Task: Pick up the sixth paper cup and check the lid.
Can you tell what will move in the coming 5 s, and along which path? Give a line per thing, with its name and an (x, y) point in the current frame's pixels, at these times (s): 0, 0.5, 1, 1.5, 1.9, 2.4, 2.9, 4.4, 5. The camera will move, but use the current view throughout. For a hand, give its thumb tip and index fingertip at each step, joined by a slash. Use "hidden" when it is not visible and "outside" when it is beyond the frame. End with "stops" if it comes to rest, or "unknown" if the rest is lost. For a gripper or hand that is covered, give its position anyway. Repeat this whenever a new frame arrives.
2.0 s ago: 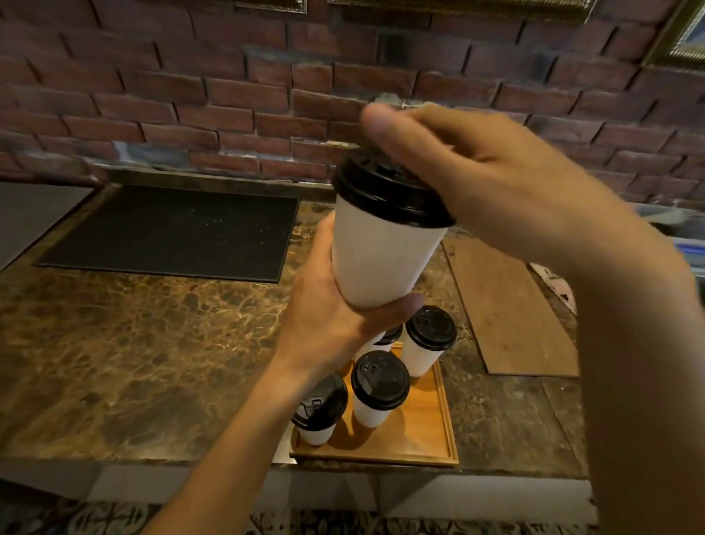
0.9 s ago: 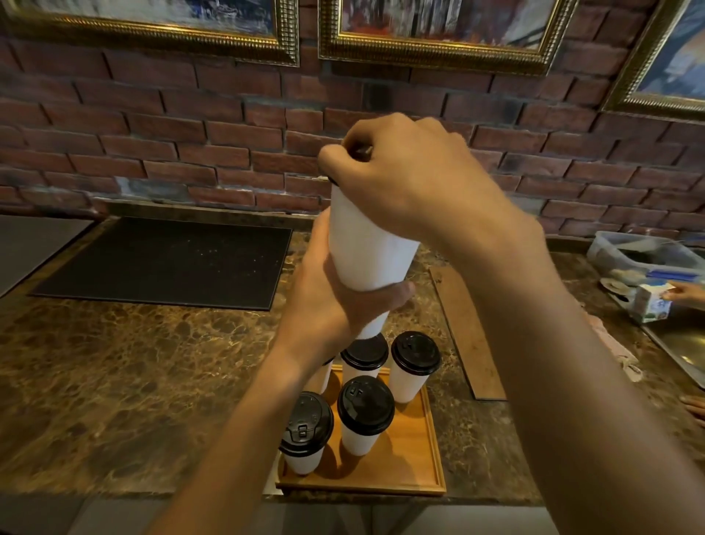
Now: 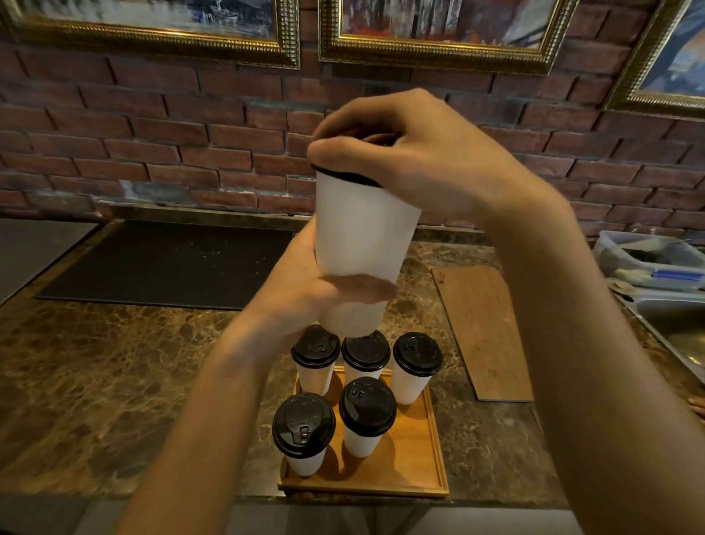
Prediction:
white paper cup with black lid: (363, 234) (356, 230) (350, 236) (350, 225) (366, 224) (372, 220) (362, 222) (370, 220) (376, 213)
left hand: (387, 303)/(375, 218) (385, 298)/(383, 230) (379, 299)/(355, 222) (373, 254)/(333, 206) (385, 269)/(352, 207) (391, 279)/(371, 212) (383, 275)/(369, 215) (388, 280)/(365, 208) (393, 275)/(363, 190)
right hand: (313, 141)/(307, 140) (304, 149)/(318, 124) (336, 182)/(337, 116) (303, 258)/(384, 187) (319, 228)/(391, 185) (353, 231)/(369, 189) (351, 229)/(361, 194) (345, 241)/(375, 184) (337, 228)/(394, 170)

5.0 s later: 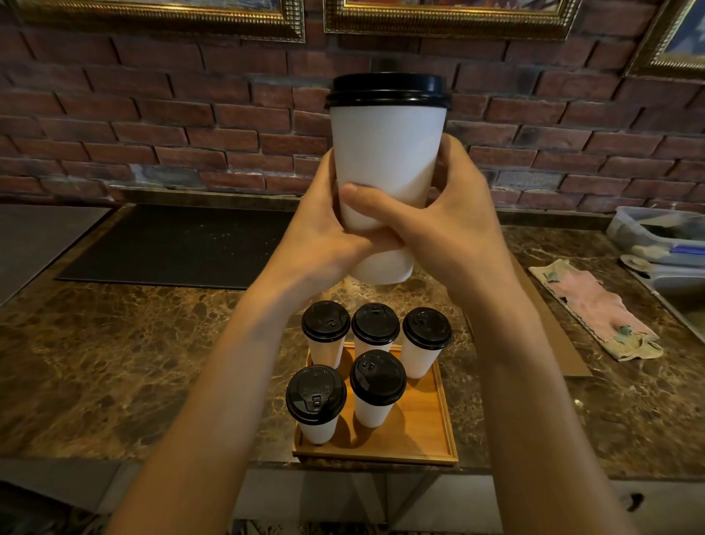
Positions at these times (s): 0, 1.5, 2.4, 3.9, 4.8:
white paper cup with black lid: (384, 174) (396, 166) (392, 181) stops
left hand: (403, 239)/(371, 152) (415, 231)/(381, 133) (407, 227)/(380, 149) (403, 230)/(372, 150) (407, 246)/(385, 170)
right hand: (346, 187)/(403, 131) (368, 185)/(403, 141) (343, 191)/(410, 146) (343, 196)/(405, 150) (375, 212)/(392, 155)

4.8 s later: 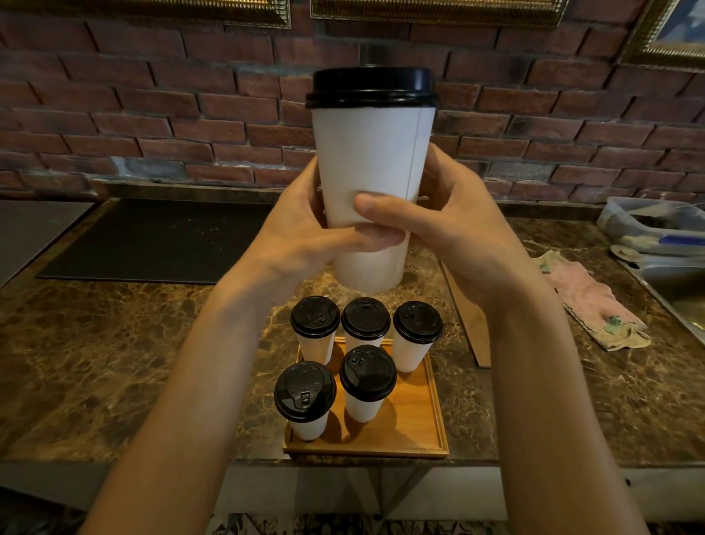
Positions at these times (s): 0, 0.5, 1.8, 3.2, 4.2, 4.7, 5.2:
white paper cup with black lid: (371, 174) (371, 168) (376, 162) (379, 171) (373, 181) (371, 188) (370, 202)
left hand: (390, 242)/(367, 161) (393, 212)/(353, 130) (392, 214)/(370, 155) (395, 234)/(372, 160) (395, 239)/(367, 162) (391, 247)/(367, 172) (389, 258)/(377, 186)
right hand: (355, 206)/(374, 145) (327, 192)/(395, 136) (334, 185)/(394, 140) (339, 194)/(392, 140) (339, 196)/(384, 144) (341, 203)/(382, 147) (361, 225)/(367, 167)

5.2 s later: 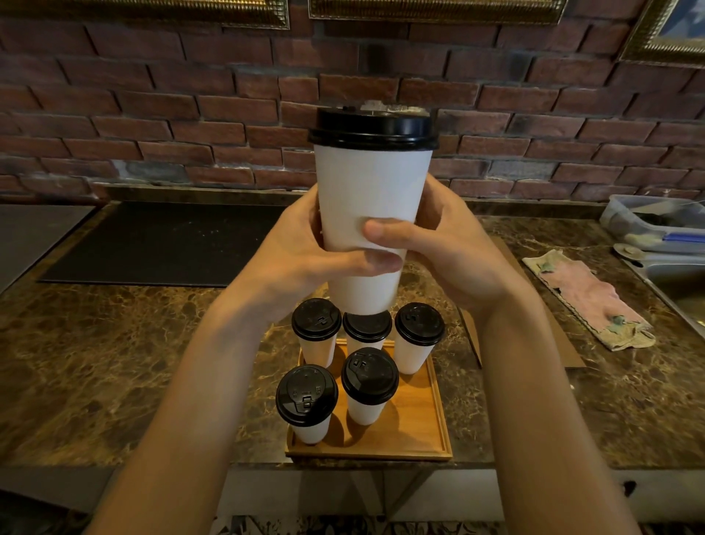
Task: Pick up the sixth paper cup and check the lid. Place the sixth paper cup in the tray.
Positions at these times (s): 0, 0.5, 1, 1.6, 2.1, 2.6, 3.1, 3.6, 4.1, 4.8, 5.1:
white paper cup with black lid: (369, 205) (370, 199) (373, 196) (373, 200) (387, 204) (470, 322) (431, 387) (427, 395) (427, 393) (427, 404) (435, 435)
wooden tray: (369, 405) (369, 405) (369, 405) (369, 405) (369, 405) (369, 405) (369, 405) (369, 405) (365, 396) (371, 419) (371, 445)
white paper cup with black lid: (307, 404) (307, 404) (307, 404) (307, 404) (307, 404) (307, 404) (307, 404) (307, 404) (307, 404) (307, 423) (303, 460)
white paper cup with black lid: (368, 386) (368, 386) (368, 386) (368, 386) (368, 386) (368, 386) (368, 386) (368, 386) (368, 386) (374, 404) (373, 437)
white paper cup with black lid: (316, 331) (316, 331) (316, 331) (316, 331) (316, 331) (316, 331) (316, 331) (316, 331) (316, 331) (325, 355) (320, 380)
white paper cup with black lid: (366, 330) (366, 330) (366, 330) (366, 330) (366, 330) (366, 330) (366, 330) (366, 330) (366, 330) (381, 358) (378, 385)
white paper cup with black lid: (416, 338) (416, 338) (416, 338) (416, 338) (416, 338) (416, 338) (416, 338) (416, 338) (416, 338) (429, 361) (431, 387)
left hand: (389, 263)/(377, 189) (395, 247)/(363, 175) (397, 260)/(376, 178) (387, 251)/(365, 169) (378, 265)/(342, 179) (238, 325)/(238, 310) (269, 381)/(268, 375) (284, 411)/(286, 398) (294, 439)/(283, 432) (295, 466)/(290, 453) (289, 498)/(282, 491)
right hand: (360, 229)/(366, 170) (331, 209)/(384, 165) (359, 216)/(369, 165) (345, 214)/(385, 164) (359, 238)/(404, 163) (440, 359)/(475, 294) (411, 413)/(440, 363) (414, 429)/(438, 381) (435, 436)/(447, 435) (441, 463)/(450, 453) (449, 496)/(456, 482)

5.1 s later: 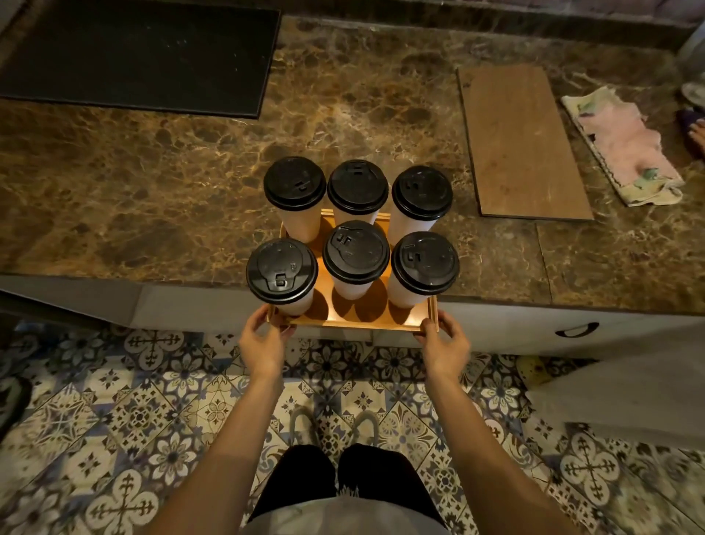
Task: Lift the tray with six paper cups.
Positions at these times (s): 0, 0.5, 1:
white paper cup with black lid: (421, 271) (423, 306) (424, 307)
wooden tray: (355, 274) (352, 301) (351, 302)
white paper cup with black lid: (284, 277) (277, 312) (277, 314)
white paper cup with black lid: (355, 260) (352, 295) (353, 295)
white paper cup with black lid: (296, 196) (291, 225) (291, 226)
white paper cup with black lid: (357, 194) (353, 225) (352, 226)
white paper cup with black lid: (419, 203) (417, 233) (417, 234)
left hand: (277, 312)/(271, 307) (273, 344)/(264, 338) (266, 350)/(262, 341)
right hand: (425, 320)/(434, 311) (427, 351)/(437, 339) (426, 353)/(438, 341)

